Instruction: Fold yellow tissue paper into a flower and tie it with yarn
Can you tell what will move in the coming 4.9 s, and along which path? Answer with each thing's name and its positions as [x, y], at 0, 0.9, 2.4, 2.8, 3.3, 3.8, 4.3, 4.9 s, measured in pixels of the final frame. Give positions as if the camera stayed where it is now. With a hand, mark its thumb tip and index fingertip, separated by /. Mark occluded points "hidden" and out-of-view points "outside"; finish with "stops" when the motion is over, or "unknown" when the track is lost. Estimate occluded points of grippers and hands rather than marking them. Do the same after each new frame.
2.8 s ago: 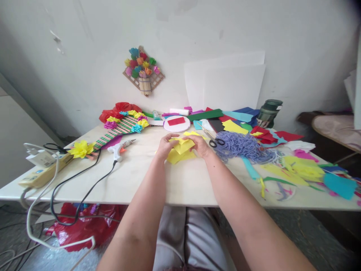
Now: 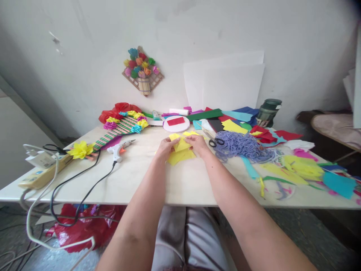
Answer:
right hand: [183, 139]/[184, 140] [184, 139]/[187, 143] [183, 138]/[188, 143] [181, 142]/[187, 146] [179, 143]/[184, 148] [184, 137]/[186, 143] stops

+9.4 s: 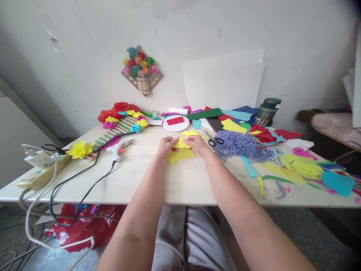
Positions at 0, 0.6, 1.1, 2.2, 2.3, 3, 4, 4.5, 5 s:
left hand: [180, 138]/[176, 144] [183, 143]/[179, 144] [181, 141]/[178, 142] [178, 142]/[180, 138] [178, 141]/[180, 138] [174, 141]/[178, 138] [174, 141]/[176, 138] [171, 131]/[175, 136] [176, 136]/[177, 140]
right hand: [183, 141]/[184, 143] [183, 139]/[185, 143] [183, 140]/[185, 140] [185, 140]/[184, 138] [185, 140]/[184, 138] [187, 140]/[184, 138] [184, 140]/[185, 138] [185, 138]/[186, 136] [186, 134]/[183, 137]

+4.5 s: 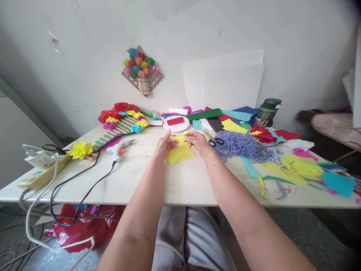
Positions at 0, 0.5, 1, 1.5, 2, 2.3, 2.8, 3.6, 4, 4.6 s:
left hand: [171, 131]/[175, 137] [177, 137]/[177, 141] [178, 138]/[177, 141] [176, 137]/[176, 141] [173, 138]/[173, 141] [173, 138]/[173, 141] [178, 138]/[177, 142] stops
right hand: [185, 138]/[186, 136] [186, 134]/[183, 137] [184, 139]/[186, 142] [188, 133]/[185, 139] [187, 141]/[184, 137] [187, 140]/[184, 138] [187, 136]/[186, 138] [183, 142]/[187, 147] [182, 143]/[185, 147] [182, 142]/[183, 146]

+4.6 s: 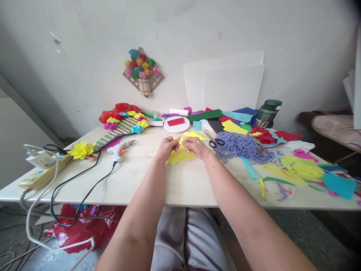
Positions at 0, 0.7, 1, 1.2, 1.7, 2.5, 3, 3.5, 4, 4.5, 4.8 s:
left hand: [180, 138]/[178, 143] [177, 135]/[176, 141] [180, 138]/[178, 143] [180, 139]/[177, 144] [178, 137]/[175, 142] [176, 135]/[174, 142] [177, 135]/[176, 143] [176, 135]/[176, 142] [171, 133]/[171, 140] [168, 132]/[169, 139] [178, 136]/[177, 139]

